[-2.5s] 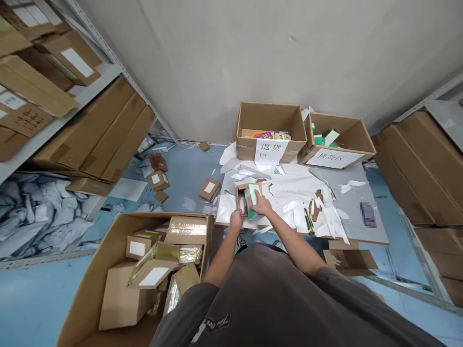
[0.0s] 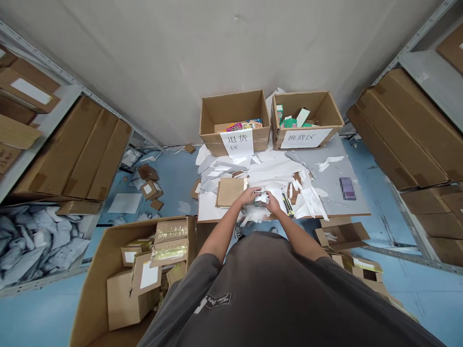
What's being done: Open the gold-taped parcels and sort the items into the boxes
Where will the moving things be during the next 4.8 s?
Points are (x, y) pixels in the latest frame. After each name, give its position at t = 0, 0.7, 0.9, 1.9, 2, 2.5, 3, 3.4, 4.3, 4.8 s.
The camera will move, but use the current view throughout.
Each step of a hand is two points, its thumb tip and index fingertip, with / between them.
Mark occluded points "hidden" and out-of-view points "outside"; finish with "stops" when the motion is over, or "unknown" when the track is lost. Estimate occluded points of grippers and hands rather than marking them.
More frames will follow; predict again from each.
green and white product box: (262, 198) (261, 197) (262, 198) (258, 198) (258, 198) (257, 198) (259, 198) (257, 208) stops
cream tumbler with steel end: hidden hidden hidden (261, 197) (261, 198) (259, 197) (262, 192) (264, 182) (263, 170) (263, 172)
left hand: (259, 194)/(262, 188) (258, 194)/(263, 190) (259, 194)/(263, 191) (262, 205)/(261, 192) (262, 205)/(261, 192) (262, 206)/(260, 191) (262, 204)/(260, 191) (263, 199)/(255, 175) (263, 192)/(256, 167) (265, 195)/(254, 166)
right hand: (261, 203)/(264, 191) (262, 204)/(265, 191) (262, 204)/(265, 192) (268, 198)/(267, 196) (269, 198)/(268, 195) (266, 202)/(258, 192) (265, 199)/(262, 189) (266, 182)/(267, 168) (260, 180)/(269, 158) (261, 184)/(271, 157)

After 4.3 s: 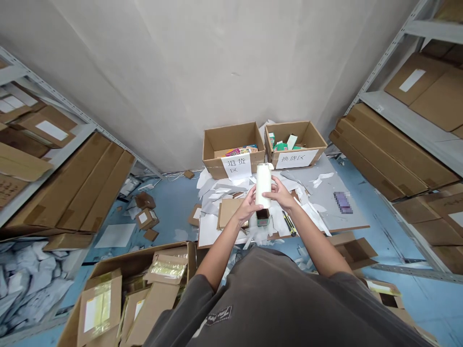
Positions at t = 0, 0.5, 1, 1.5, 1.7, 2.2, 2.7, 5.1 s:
cream tumbler with steel end: (263, 186) (264, 187) (261, 191) (258, 190) (257, 189) (257, 192) (260, 191) (262, 214)
left hand: (266, 206)/(257, 184) (268, 208)/(256, 183) (265, 211)/(253, 184) (262, 213)/(250, 182) (264, 214)/(248, 183) (265, 215)/(251, 186) (267, 215)/(250, 185) (259, 211)/(255, 205)
right hand: (262, 195)/(268, 175) (263, 198)/(270, 175) (262, 202)/(267, 179) (261, 207)/(263, 183) (258, 205)/(264, 182) (257, 208)/(262, 184) (258, 207)/(266, 184) (269, 214)/(271, 215)

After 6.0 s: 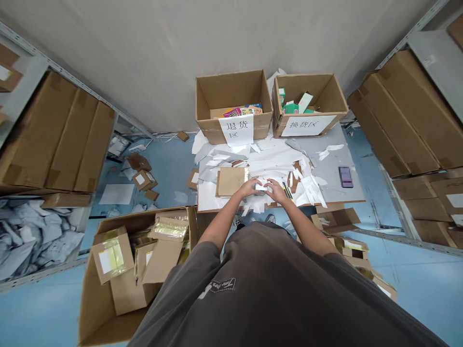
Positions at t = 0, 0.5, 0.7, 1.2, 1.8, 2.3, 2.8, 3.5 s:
green and white product box: (261, 187) (260, 185) (261, 181) (263, 169) (301, 118) (304, 82) (303, 96) hidden
left hand: (260, 192)/(261, 186) (260, 191)/(255, 179) (265, 190)/(259, 178) (264, 183)/(258, 169) (290, 143)/(286, 122) (299, 102)/(290, 93) (285, 114)/(274, 106) (234, 200)/(222, 185)
right hand: (266, 191)/(263, 188) (263, 192)/(267, 181) (259, 189)/(263, 179) (264, 182)/(268, 171) (295, 139)/(304, 126) (303, 98)/(304, 91) (296, 114)/(297, 106) (239, 190)/(240, 175)

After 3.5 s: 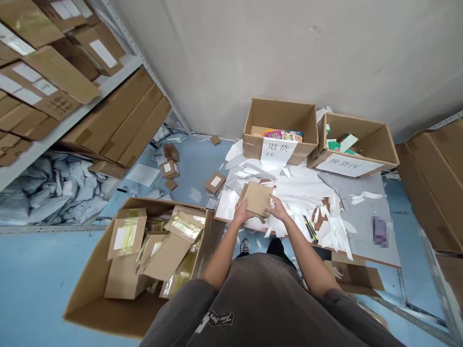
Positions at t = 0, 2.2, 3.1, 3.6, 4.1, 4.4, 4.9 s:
opened brown cardboard parcel: (257, 199) outside hidden hidden hidden hidden hidden
left hand: (256, 218)/(247, 198) outside (277, 281)/(270, 260) (173, 339)/(150, 324) (178, 292)/(164, 274) (180, 275)/(167, 255) (173, 280)/(159, 261)

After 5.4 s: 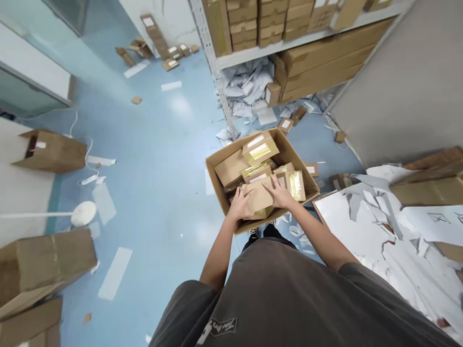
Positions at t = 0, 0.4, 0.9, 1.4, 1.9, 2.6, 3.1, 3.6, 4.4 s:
oblong gold-taped parcel: (259, 196) (306, 212) (378, 264) (372, 257) (377, 250) (387, 251) (396, 258) (381, 255) (390, 257)
left hand: (254, 214)/(255, 190) (289, 225)/(306, 205) (353, 258)/(386, 257) (360, 261)/(375, 241) (402, 249)/(416, 240) (379, 251)/(387, 247) (388, 258)/(399, 245) (393, 249)/(402, 238) (399, 251)/(405, 242)
right hand: (273, 205)/(263, 182) (311, 229)/(321, 204) (369, 279)/(398, 267) (366, 275)/(382, 263) (382, 265)/(376, 262) (384, 265)/(390, 258) (406, 273)/(418, 270) (408, 265)/(412, 259) (416, 266)/(411, 261)

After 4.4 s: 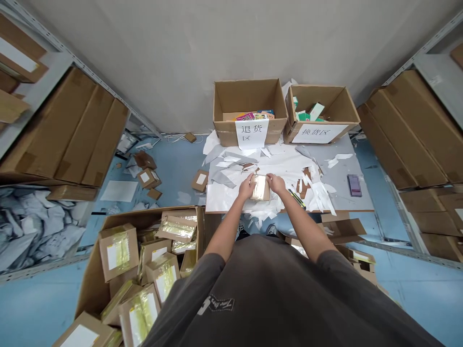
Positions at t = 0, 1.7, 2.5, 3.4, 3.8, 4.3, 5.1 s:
yellow and black utility knife: (297, 200) (295, 196) (256, 174) (270, 183) (279, 188) (275, 184) (274, 197)
left hand: (255, 183)/(252, 174) (255, 199)/(248, 174) (260, 196)/(250, 176) (260, 197)/(252, 176) (260, 199)/(268, 186) (260, 199)/(266, 191) (261, 206)/(264, 191)
right hand: (267, 178)/(266, 176) (295, 201)/(299, 193) (256, 177)/(258, 177) unknown

